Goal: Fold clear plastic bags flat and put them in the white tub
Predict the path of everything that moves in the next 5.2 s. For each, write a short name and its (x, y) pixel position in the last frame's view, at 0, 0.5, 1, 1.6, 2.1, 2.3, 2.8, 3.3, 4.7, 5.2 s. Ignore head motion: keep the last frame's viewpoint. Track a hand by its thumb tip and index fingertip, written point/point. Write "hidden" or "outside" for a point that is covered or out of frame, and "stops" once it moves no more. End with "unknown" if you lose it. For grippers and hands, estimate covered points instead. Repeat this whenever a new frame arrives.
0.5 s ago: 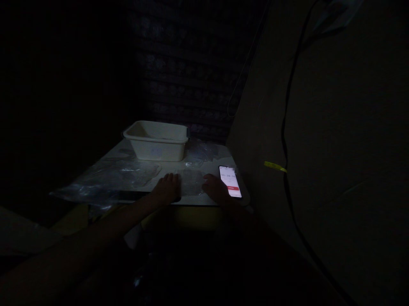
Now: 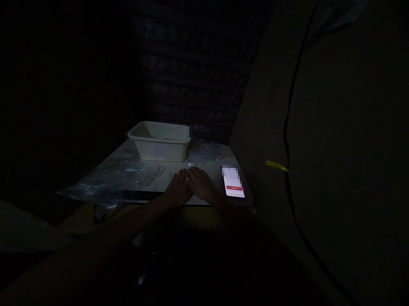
clear plastic bag: (191, 183) (189, 183) (190, 182) (192, 182) (195, 184) (195, 184) (195, 184) (196, 183) (198, 177) (181, 176)
left hand: (192, 189)/(190, 174) (192, 192)/(181, 176) (189, 189)/(187, 176) (181, 180)/(181, 170) (185, 185)/(183, 176) unknown
right hand: (188, 180)/(186, 172) (194, 185)/(196, 175) (185, 185)/(187, 175) (199, 173)/(196, 166) (207, 181)/(205, 182) (205, 185)/(204, 181) (212, 189)/(208, 183) (209, 174)/(205, 172) (208, 165)/(205, 162) (199, 168)/(193, 169)

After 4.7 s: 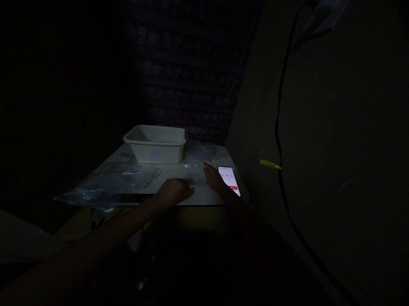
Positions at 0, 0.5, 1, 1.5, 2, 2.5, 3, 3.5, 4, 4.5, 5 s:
clear plastic bag: (194, 178) (177, 178) (182, 181) (182, 184) (189, 186) (187, 186) (185, 186) (188, 187) (179, 184) (179, 177) (182, 173)
left hand: (188, 191)/(187, 194) (168, 165)/(174, 171) (173, 178)/(173, 178) (169, 184)/(170, 180) (177, 187)/(180, 177) (176, 192)/(181, 180) unknown
right hand: (204, 166)/(200, 163) (195, 169)/(189, 170) (194, 178)/(193, 177) (196, 179)/(195, 177) (203, 173)/(197, 171) (172, 190)/(177, 178) (187, 191)/(192, 179) (197, 179)/(196, 178) (187, 171)/(185, 171) (186, 173)/(185, 174) (188, 174)/(189, 173)

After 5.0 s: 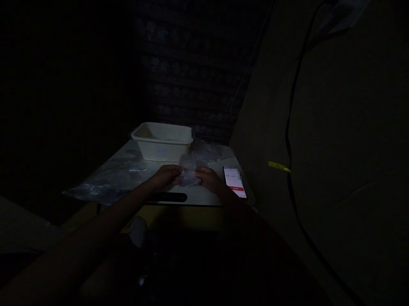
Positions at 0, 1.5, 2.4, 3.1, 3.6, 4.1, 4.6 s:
clear plastic bag: (189, 172) hidden (188, 182) (187, 167) (189, 166) (188, 153) (175, 158)
left hand: (183, 173)/(185, 172) (194, 202)/(190, 180) (177, 175)/(179, 175) (184, 166)/(183, 169) (168, 151)/(168, 139) (165, 166)/(165, 166) (163, 172)/(162, 172)
right hand: (195, 173)/(195, 172) (184, 189)/(186, 178) (194, 175)/(193, 176) (189, 171)/(188, 174) (194, 166)/(195, 168) (194, 150)/(192, 151) (178, 153)/(177, 154)

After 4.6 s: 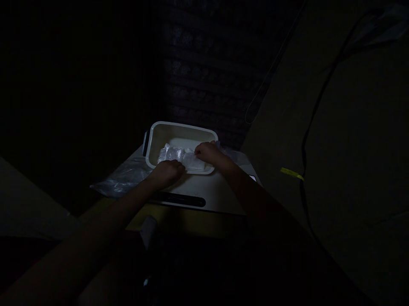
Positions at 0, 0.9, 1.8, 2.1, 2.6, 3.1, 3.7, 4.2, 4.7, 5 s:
clear plastic bag: hidden (222, 158) (221, 169) (220, 174) (213, 180) (205, 185) (210, 187) (215, 187) stops
left hand: (183, 173)/(180, 173) (188, 159)/(186, 141) (201, 168)/(202, 160) (213, 180)/(215, 163) (207, 172)/(203, 174) (203, 174)/(198, 177) (197, 188)/(186, 191) (207, 186)/(205, 185) (195, 179)/(187, 181) (201, 180)/(200, 177)
right hand: (198, 155)/(195, 156) (231, 164)/(230, 162) unknown

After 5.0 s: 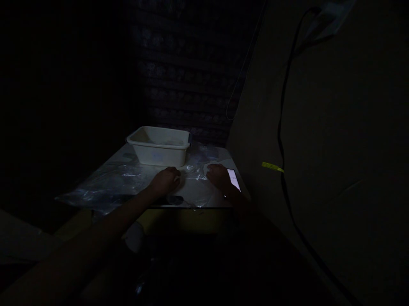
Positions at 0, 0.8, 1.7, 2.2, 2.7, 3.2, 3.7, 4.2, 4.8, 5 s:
clear plastic bag: (195, 186) (198, 190) (204, 190) (204, 193) (205, 191) (204, 194) (206, 192) (202, 181) (190, 185) (190, 183)
left hand: (179, 179)/(180, 177) (193, 195)/(188, 183) (197, 201)/(199, 188) (202, 205)/(202, 188) (203, 205)/(202, 189) unknown
right hand: (210, 173)/(208, 168) (205, 179)/(206, 176) (226, 170)/(224, 171) (202, 185)/(203, 168) (211, 179)/(202, 175) (204, 177)/(197, 172) (203, 173)/(204, 170) (208, 160)/(205, 158) (200, 186)/(199, 177) (200, 186)/(198, 177)

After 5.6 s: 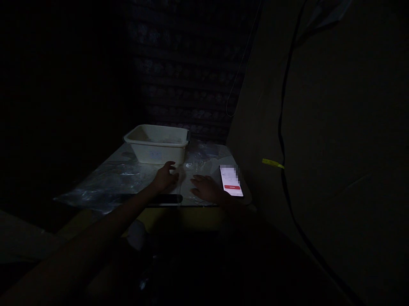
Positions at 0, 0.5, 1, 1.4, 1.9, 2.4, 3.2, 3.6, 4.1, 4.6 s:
clear plastic bag: (189, 181) (202, 182) (203, 184) (201, 184) (200, 185) (200, 186) (198, 183) (196, 180) (193, 177) (192, 182)
left hand: (178, 174)/(176, 164) (183, 178)/(187, 172) (190, 192)/(194, 182) (188, 193)/(192, 181) (189, 190)/(193, 179) (179, 217)/(193, 188) (184, 202)/(191, 190) (180, 189)/(180, 194) (180, 193)/(176, 196) (174, 187)/(173, 187)
right hand: (191, 191)/(190, 182) (220, 172)/(217, 171) (222, 175)/(220, 175) (216, 171)/(217, 167) (209, 177)/(211, 161) (218, 183)/(208, 172) (213, 194)/(208, 194) (212, 187)/(209, 187) (208, 183)/(206, 178) (208, 186)/(208, 174)

